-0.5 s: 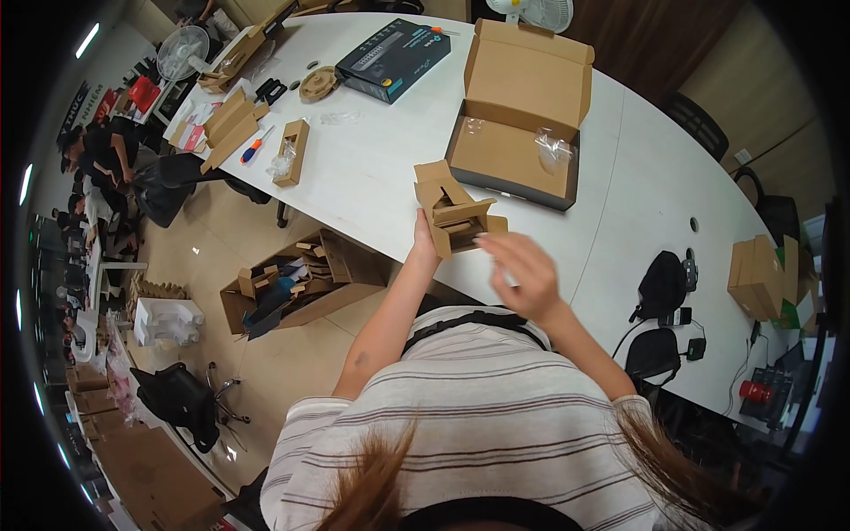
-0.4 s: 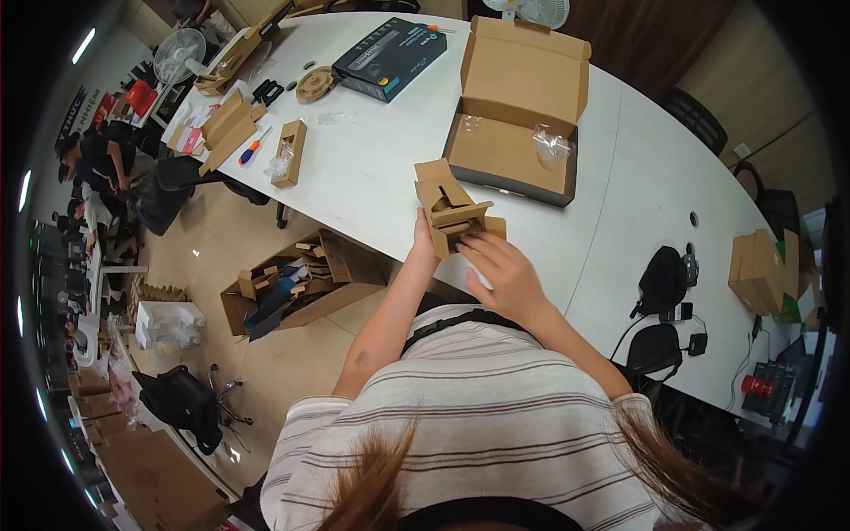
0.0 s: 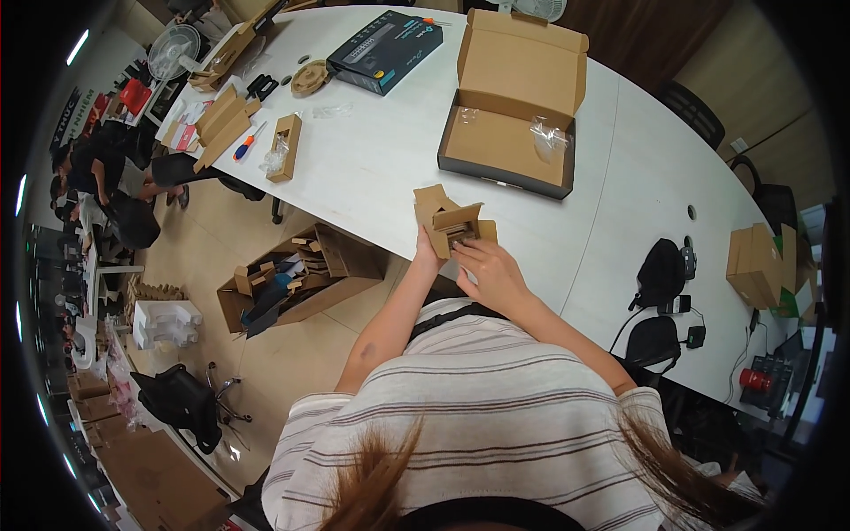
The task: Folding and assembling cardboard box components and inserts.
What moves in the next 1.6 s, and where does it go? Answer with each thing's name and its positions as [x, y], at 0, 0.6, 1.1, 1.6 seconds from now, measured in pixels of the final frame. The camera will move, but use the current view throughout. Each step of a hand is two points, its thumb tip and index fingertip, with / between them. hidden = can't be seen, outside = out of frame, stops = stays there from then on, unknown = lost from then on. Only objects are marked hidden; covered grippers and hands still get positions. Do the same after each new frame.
brown folded cardboard insert: [452, 223] [464, 230] [451, 222] [436, 205]
left hand: [426, 214]/[447, 204] [426, 220]/[460, 211] [463, 221]/[474, 215] [471, 211]/[452, 199]
right hand: [462, 272]/[459, 254] [474, 273]/[465, 247] [459, 217]/[457, 200] [407, 222]/[409, 169]

